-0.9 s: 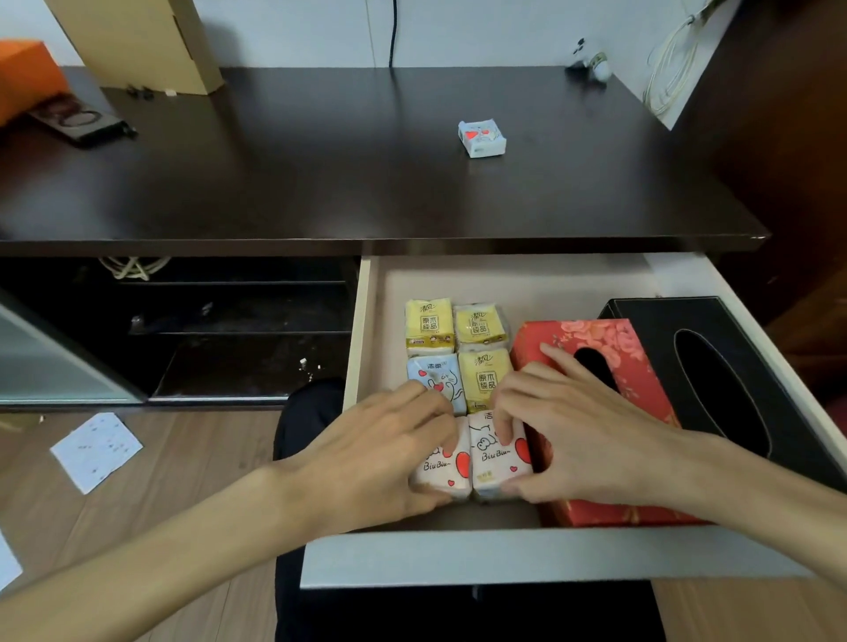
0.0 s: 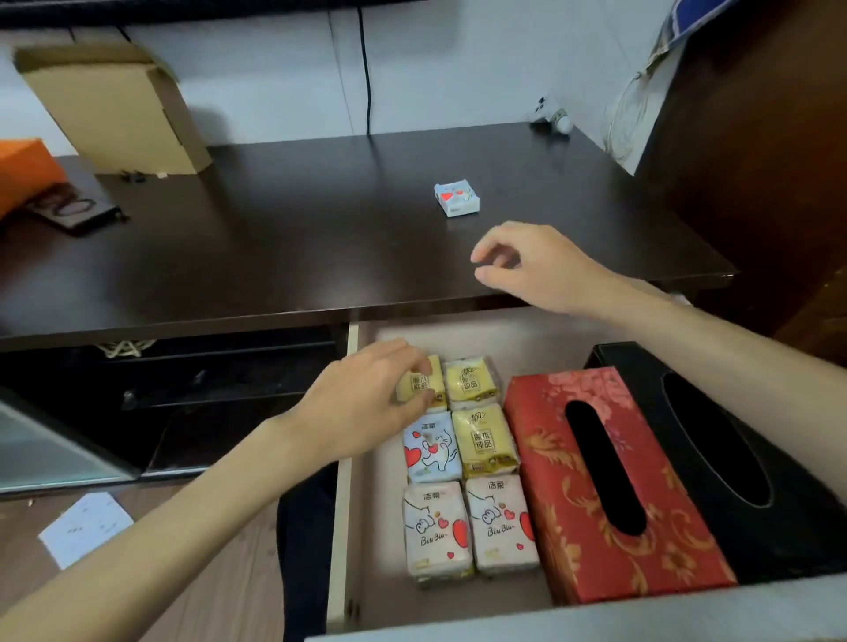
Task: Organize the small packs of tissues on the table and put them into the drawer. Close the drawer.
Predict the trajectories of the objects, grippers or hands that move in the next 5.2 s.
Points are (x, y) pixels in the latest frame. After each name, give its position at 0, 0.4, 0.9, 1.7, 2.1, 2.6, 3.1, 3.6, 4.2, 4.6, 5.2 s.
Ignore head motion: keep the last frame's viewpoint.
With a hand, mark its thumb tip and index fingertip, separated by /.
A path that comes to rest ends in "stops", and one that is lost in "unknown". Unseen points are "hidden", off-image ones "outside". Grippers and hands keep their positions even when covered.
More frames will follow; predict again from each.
light blue tissue pack: (457, 199) (453, 199) (446, 202) (469, 367) (463, 374) (481, 402) (481, 402) (481, 402) hidden hidden hidden
drawer with silver-edged front: (569, 483) (569, 483) (569, 483) (569, 483) (569, 483) (569, 483) (569, 468) (552, 418) (529, 358) (531, 367) (515, 345)
left hand: (434, 392)/(432, 367) (437, 395)/(438, 353) (436, 394)/(435, 350) (433, 402)/(431, 352) (433, 402)/(429, 354) (461, 430)/(457, 385) outside/(525, 602) (496, 546)/(486, 490) (462, 396)/(454, 361) (402, 450)/(332, 399) (406, 377)/(351, 338)
right hand: (480, 273)/(475, 269) (452, 228)/(454, 204) (425, 219)/(466, 191) (473, 391)/(466, 335) (459, 397)/(458, 348) (523, 400)/(505, 352) outside/(628, 531) (595, 521)/(590, 443) (561, 378)/(558, 336) (640, 402)/(734, 380) (590, 332)/(679, 319)

